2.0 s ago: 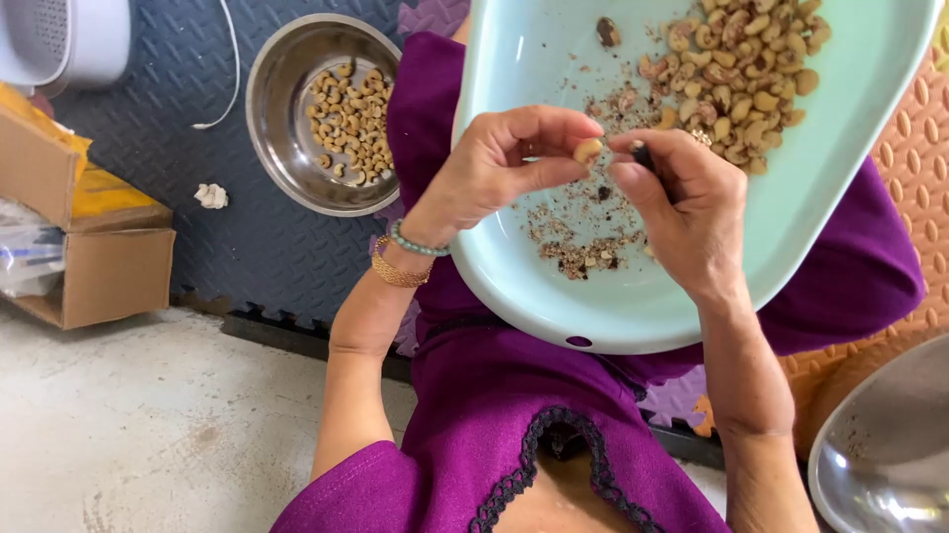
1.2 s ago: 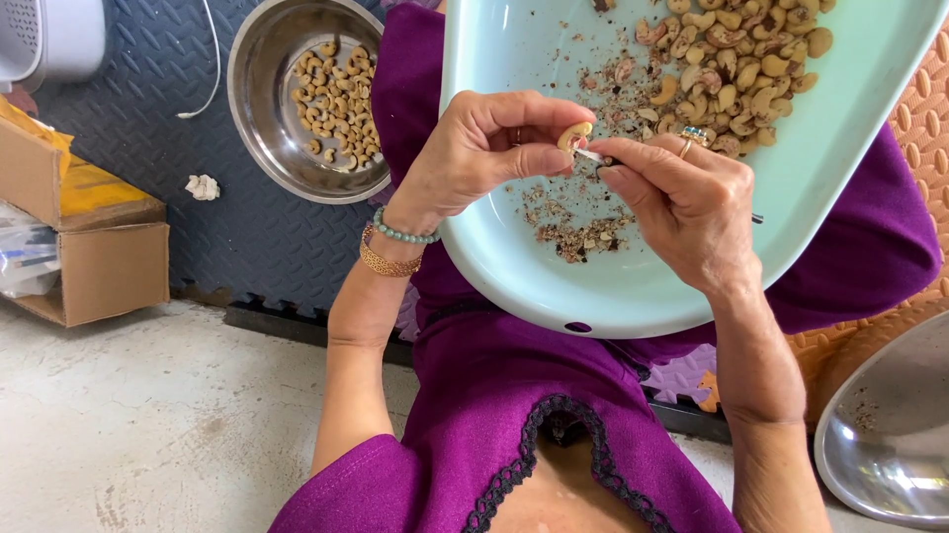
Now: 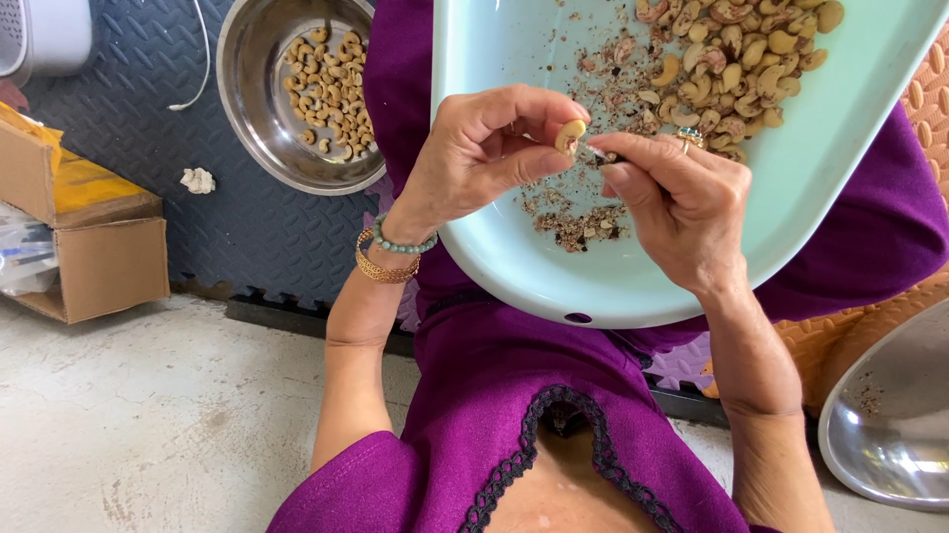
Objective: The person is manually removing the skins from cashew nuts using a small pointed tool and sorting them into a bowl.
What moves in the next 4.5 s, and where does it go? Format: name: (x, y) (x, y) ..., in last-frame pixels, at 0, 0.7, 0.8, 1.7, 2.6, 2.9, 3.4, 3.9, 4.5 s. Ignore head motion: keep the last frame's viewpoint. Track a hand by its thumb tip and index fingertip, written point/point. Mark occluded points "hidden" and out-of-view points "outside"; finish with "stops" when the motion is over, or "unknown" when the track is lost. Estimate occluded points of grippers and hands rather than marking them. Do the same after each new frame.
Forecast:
small black-handled knife: (611, 158) (604, 160) (604, 159) (600, 158) (596, 172) (602, 169) (597, 170) (607, 155) (605, 158)
left hand: (567, 173)/(577, 120) (568, 158)/(578, 119) (568, 159)/(577, 123) (566, 165)/(570, 119) (555, 178)/(558, 120) (554, 179)/(556, 120) (558, 181)/(559, 126) (555, 172)/(551, 109) (545, 156)/(560, 106)
right hand: (606, 162)/(599, 141) (597, 167)/(594, 145) (598, 168)/(594, 140) (586, 171)/(587, 133) (593, 184)/(585, 160) (597, 180)/(589, 158) (588, 179)/(584, 152) (602, 154)/(612, 133) (595, 167)/(593, 138)

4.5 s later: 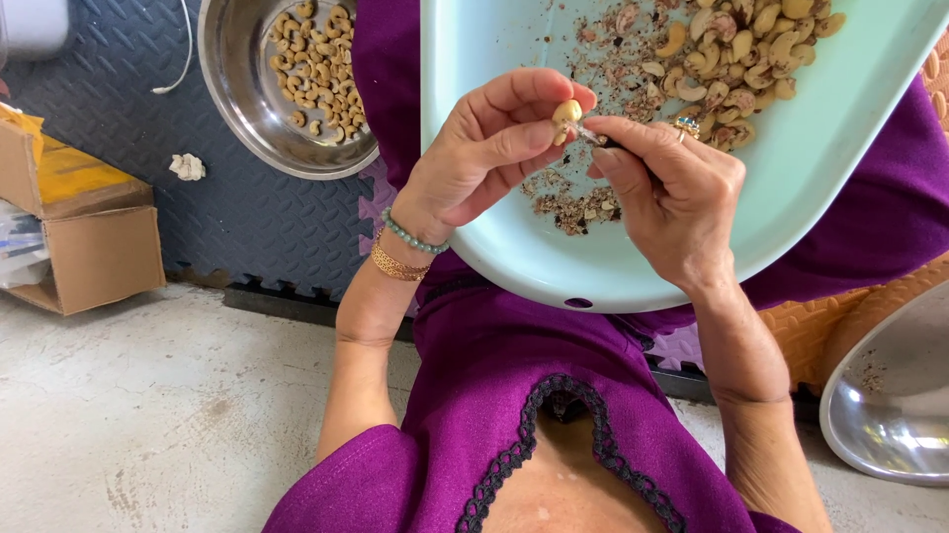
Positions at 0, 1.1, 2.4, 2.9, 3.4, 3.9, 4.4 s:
small black-handled knife: (607, 142) (620, 137) (596, 137) (644, 142) (645, 153) (657, 138) (656, 135)
cashew nut: (565, 118) (574, 113) (566, 111) (595, 140) (574, 153) (440, 105) (315, 93)
left hand: (544, 141)/(559, 87) (569, 150)/(576, 96) (568, 141)/(575, 98) (595, 167)/(597, 130) (570, 183)/(578, 141) (448, 142)/(422, 85) (324, 129)/(292, 71)
right hand: (596, 151)/(595, 121) (603, 143)/(598, 115) (595, 141)/(591, 118) (608, 147)/(620, 125) (602, 157)/(612, 144) (622, 144)/(626, 127) (621, 142)/(624, 128)

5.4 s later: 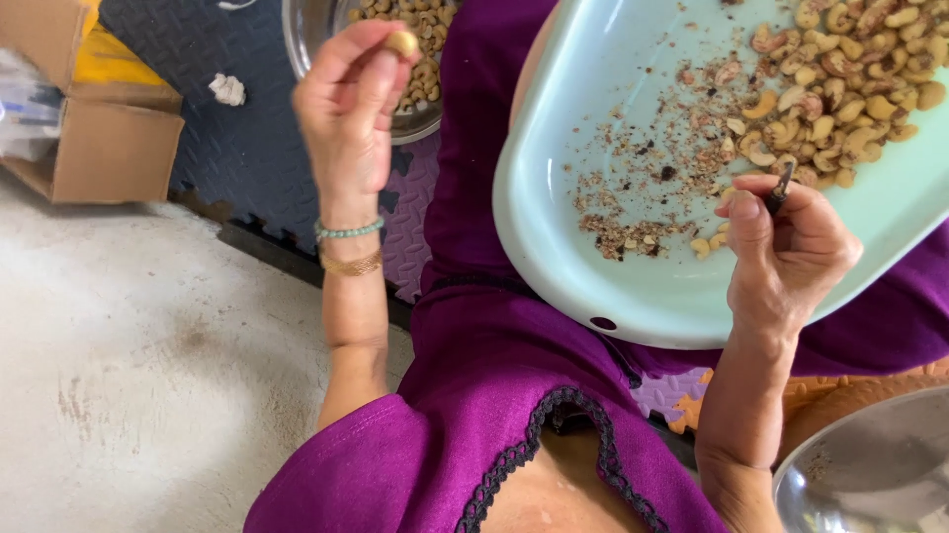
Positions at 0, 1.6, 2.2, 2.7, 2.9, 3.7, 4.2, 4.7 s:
small black-handled knife: (776, 198) (875, 207) (771, 155) (785, 180) (800, 182) (803, 166) (728, 185) (716, 177)
cashew nut: hidden hidden (732, 125) (735, 150) (743, 151) (739, 144) (719, 136) (719, 138)
right hand: (739, 196)/(748, 181) (848, 195)/(841, 189) (743, 159)/(763, 124) (739, 154)/(761, 137) (759, 151)/(778, 133) (759, 145)/(772, 137) (718, 189)/(724, 164) (707, 181)/(715, 159)

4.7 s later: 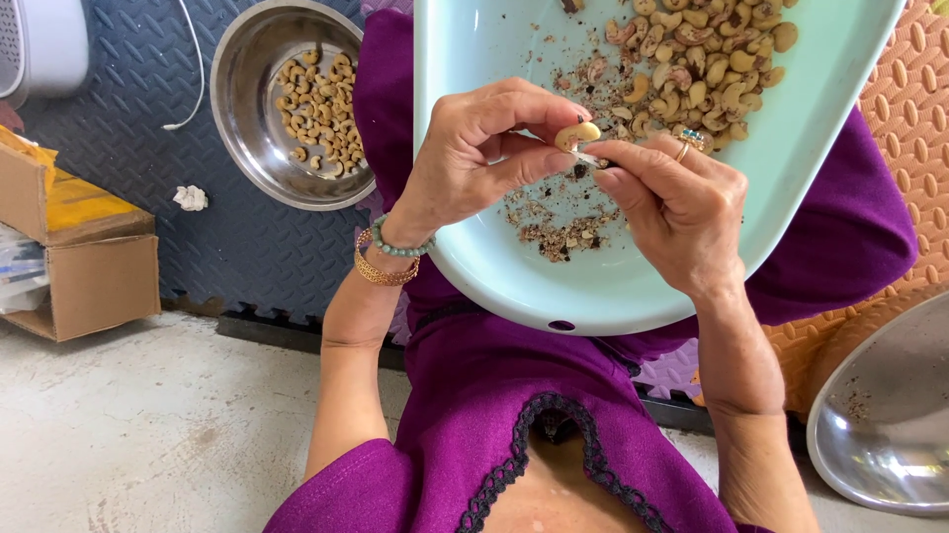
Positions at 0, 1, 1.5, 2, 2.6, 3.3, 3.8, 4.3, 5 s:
small black-handled knife: (603, 164) (597, 162) (593, 162) (588, 162) (585, 157) (588, 166) (587, 164) (590, 165) (626, 146)
cashew nut: (577, 135) (566, 141) (561, 131) (555, 135) (555, 134) (553, 135) (554, 141) (556, 137) (556, 150)
left hand: (569, 170)/(576, 118) (557, 175)/(563, 129) (552, 166)/(557, 120) (551, 166)/(549, 126) (549, 169)/(548, 131) (536, 167)/(543, 119) (535, 170)/(548, 128) (548, 172)/(550, 124) (546, 183)/(545, 142)
right hand: (598, 169)/(594, 148) (590, 162)/(594, 142) (589, 166)/(590, 145) (584, 162)/(586, 144) (581, 157)/(585, 139) (578, 168)/(579, 147) (583, 159)/(589, 142) (583, 165)/(594, 148) (611, 146)/(627, 133)

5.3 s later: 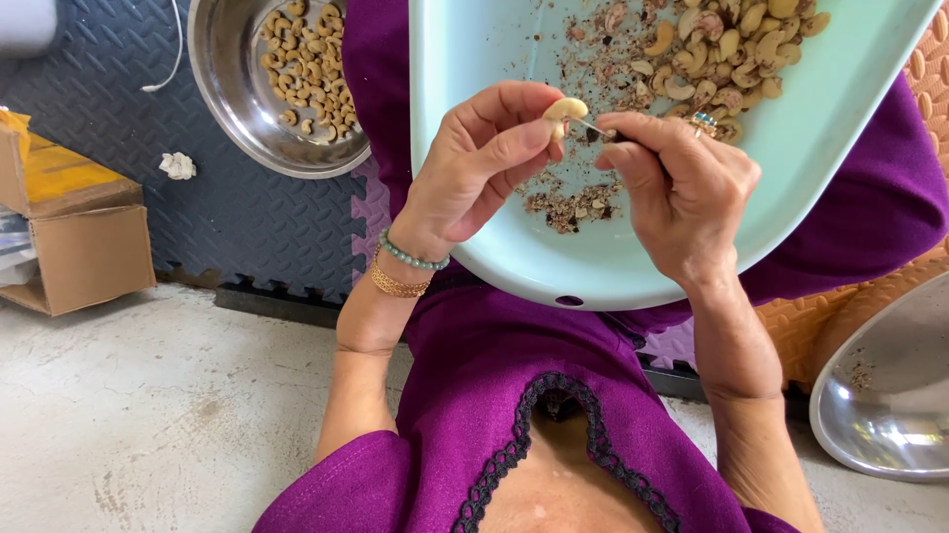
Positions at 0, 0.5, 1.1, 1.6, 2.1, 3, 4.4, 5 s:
small black-handled knife: (615, 136) (615, 132) (611, 130) (610, 133) (615, 130) (620, 137) (600, 145) (642, 151)
left hand: (537, 137)/(554, 98) (535, 132)/(555, 89) (533, 129)/(552, 90) (531, 131)/(551, 92) (536, 123)/(558, 76) (556, 145)/(569, 86) (558, 151)/(563, 98) (545, 149)/(559, 103)
right hand: (601, 136)/(607, 118) (606, 131)/(604, 117) (602, 131)/(603, 114) (596, 133)/(599, 121) (603, 130)/(607, 113) (603, 139)/(606, 121) (596, 140)/(608, 126) (582, 151)/(611, 111)

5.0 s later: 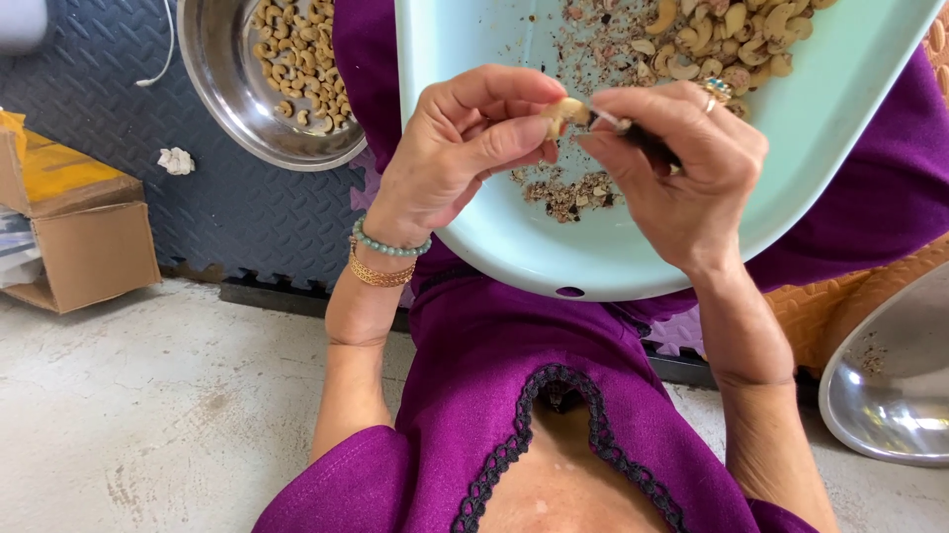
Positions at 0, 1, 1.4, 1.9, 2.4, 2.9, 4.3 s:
small black-handled knife: (641, 138) (638, 133) (599, 151) (591, 156) stops
cashew nut: (565, 114) (553, 117) (553, 123) (553, 132) (552, 121) (555, 123) (548, 137)
left hand: (538, 139)/(551, 90) (539, 135)/(555, 83) (548, 159)/(563, 95) (546, 166)/(566, 101) (544, 160)/(558, 92) (552, 162)/(563, 94) (532, 161)/(564, 104)
right hand: (578, 139)/(606, 96) (603, 158)/(595, 109) (589, 155)/(578, 137) (576, 159)/(572, 140) (576, 137)/(583, 119) (577, 145)/(581, 124) (581, 147)/(582, 124)

